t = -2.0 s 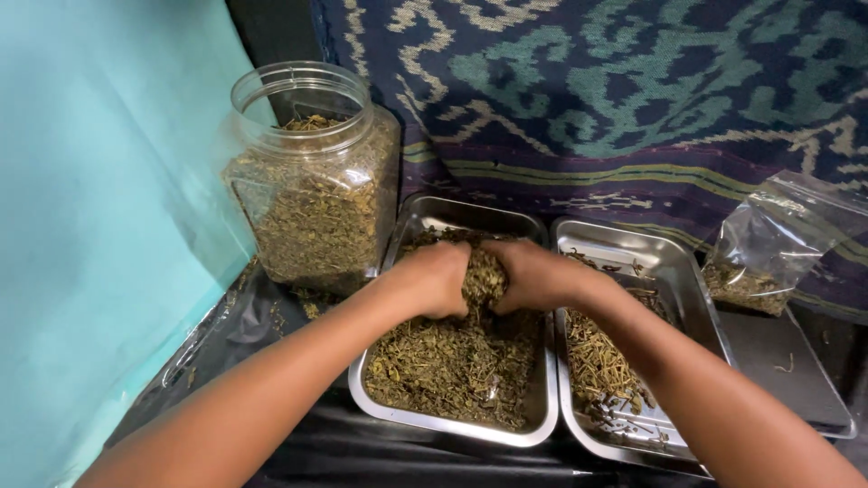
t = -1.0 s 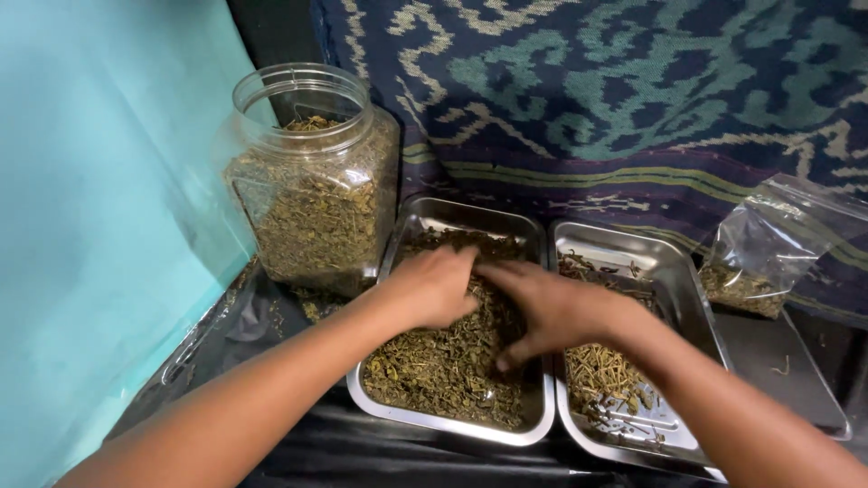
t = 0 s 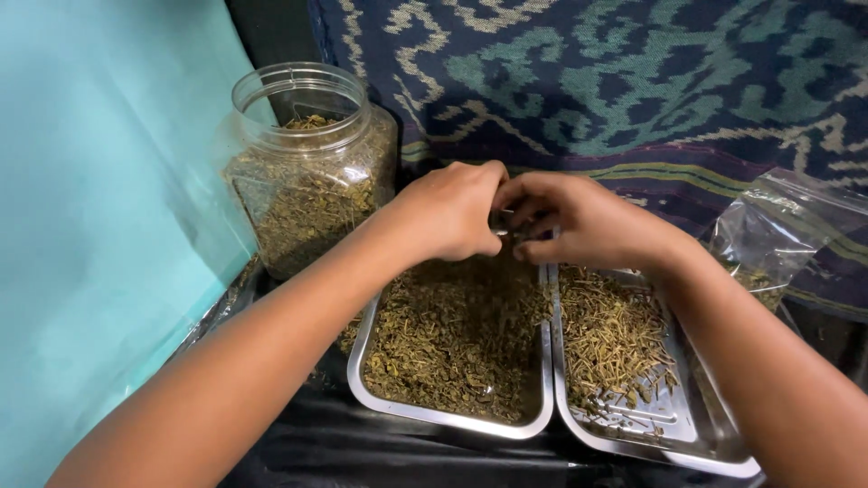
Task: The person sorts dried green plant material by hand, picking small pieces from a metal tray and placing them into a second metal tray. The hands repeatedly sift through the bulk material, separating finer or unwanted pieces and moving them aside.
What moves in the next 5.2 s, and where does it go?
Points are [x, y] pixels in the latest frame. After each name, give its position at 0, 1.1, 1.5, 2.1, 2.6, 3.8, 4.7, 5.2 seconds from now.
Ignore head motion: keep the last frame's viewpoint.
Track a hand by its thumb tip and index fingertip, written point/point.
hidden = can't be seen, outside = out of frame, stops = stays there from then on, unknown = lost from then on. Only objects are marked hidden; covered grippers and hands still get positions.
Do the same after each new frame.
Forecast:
dried green leaves: [468, 319] [447, 363] [449, 348] [487, 253] [485, 294] [467, 324] [454, 346] [476, 276]
left hand: [486, 239]/[486, 209] [495, 244]/[493, 188] [511, 261]/[469, 226] [475, 292]/[481, 229] [477, 291]/[489, 198] [494, 289]/[484, 211] [480, 335]/[458, 243] [453, 299]/[476, 239]
right hand: [514, 262]/[493, 213] [463, 322]/[434, 303] [492, 339]/[470, 245] [497, 288]/[474, 224] [509, 299]/[483, 210] [525, 297]/[498, 214] [464, 367]/[446, 267] [480, 312]/[461, 239]

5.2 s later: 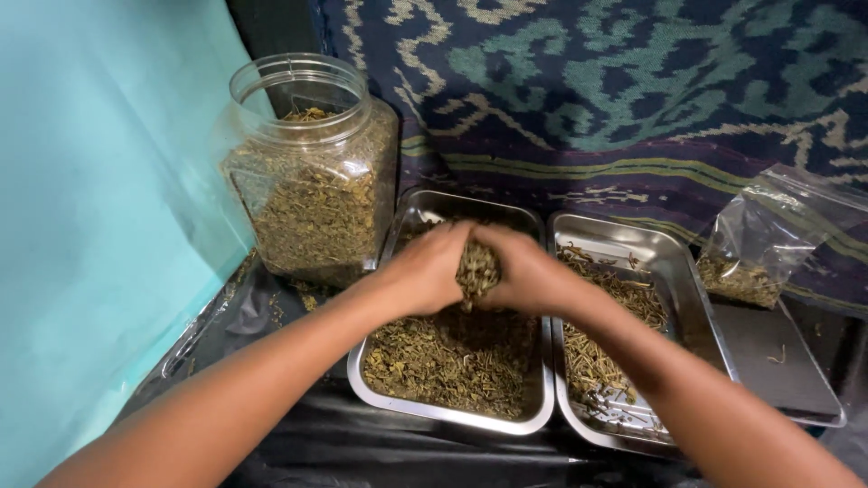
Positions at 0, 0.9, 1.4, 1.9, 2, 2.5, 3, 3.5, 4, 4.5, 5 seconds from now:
dried green leaves: [477, 271] [468, 315] [491, 247] [461, 333] [461, 333] [461, 333] [470, 342] [464, 328] [457, 324] [456, 317] [464, 320]
left hand: [454, 294]/[477, 234] [447, 338]/[458, 258] [472, 275]/[481, 234] [494, 220]/[500, 185] [494, 240]/[497, 193] [449, 315]/[458, 294] [475, 311]/[485, 312] [512, 278]/[511, 277] [504, 234]/[505, 236] [331, 77]/[336, 79] [502, 213]/[490, 200]
right hand: [480, 307]/[461, 234] [500, 357]/[465, 264] [498, 288]/[482, 226] [523, 229]/[505, 181] [522, 238]/[506, 198] [526, 296]/[528, 282] [530, 311]/[530, 292] [532, 315]/[532, 299] [516, 313]/[516, 295] [501, 334]/[493, 316] [519, 297]/[515, 288]

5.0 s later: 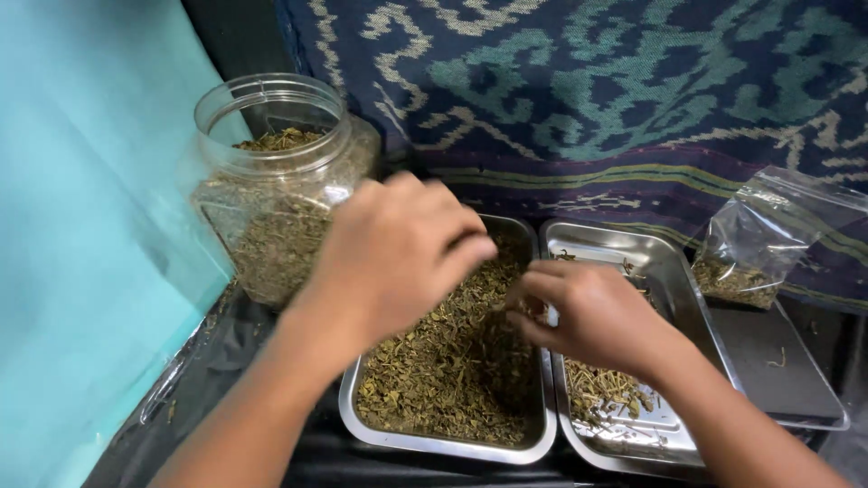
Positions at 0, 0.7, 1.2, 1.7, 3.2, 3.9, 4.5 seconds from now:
left hand: [493, 239]/[480, 223] [482, 240]/[476, 244] [307, 103]/[301, 72] [459, 206]/[456, 188] [460, 251]/[459, 244] [467, 311]/[463, 289] [463, 320]/[455, 315]
right hand: [514, 318]/[510, 309] [519, 296]/[521, 291] [491, 362]/[470, 342] [479, 326]/[482, 320] [434, 260]/[432, 256] [571, 315]/[542, 272] [542, 349]/[538, 325]

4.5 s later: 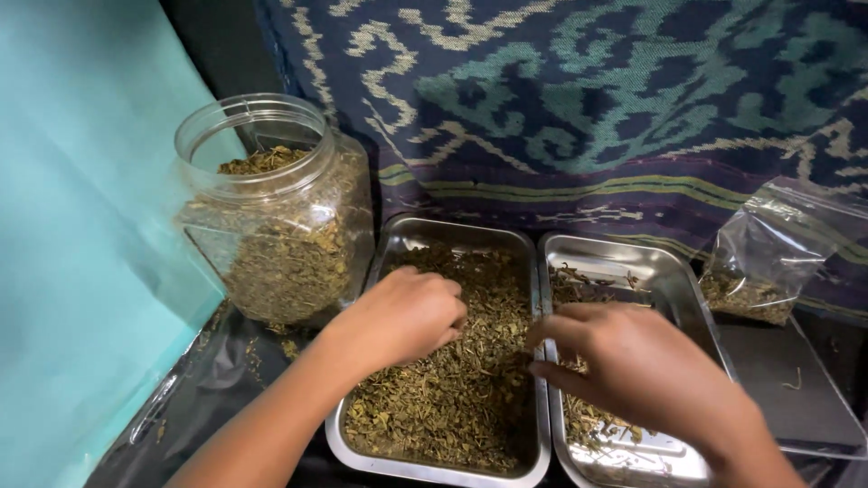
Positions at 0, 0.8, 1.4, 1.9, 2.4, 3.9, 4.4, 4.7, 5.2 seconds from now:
dried green leaves: [454, 371] [452, 375] [452, 383] [455, 397] [455, 397] [440, 369] [438, 375] [440, 375] [453, 376]
left hand: [455, 340]/[447, 334] [460, 358]/[454, 344] [486, 350]/[472, 342] [499, 324]/[475, 320] [510, 295]/[486, 321] [390, 196]/[387, 164] [450, 262]/[453, 222] [453, 331]/[451, 301] [431, 353]/[429, 339]
right hand: [534, 373]/[531, 347] [495, 390]/[500, 371] [498, 351]/[503, 346] [507, 326]/[522, 327] [521, 312]/[539, 319] [385, 292]/[388, 293] [480, 338]/[458, 321] [519, 352]/[509, 316] [494, 364]/[482, 329]

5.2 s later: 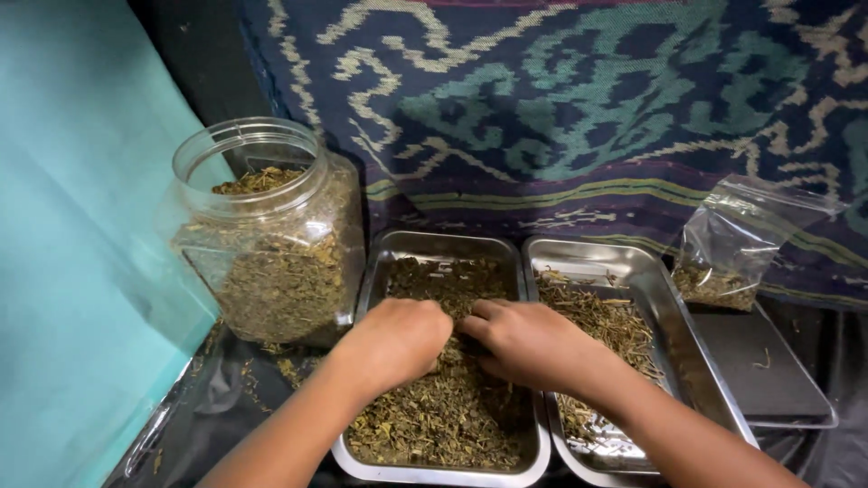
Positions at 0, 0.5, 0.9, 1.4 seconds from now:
left hand: [427, 360]/[424, 347] [409, 327]/[418, 347] [429, 335]/[456, 300] [447, 352]/[442, 346]
right hand: [489, 366]/[474, 333] [549, 336]/[523, 296] [553, 359]/[526, 315] [548, 364]/[525, 317]

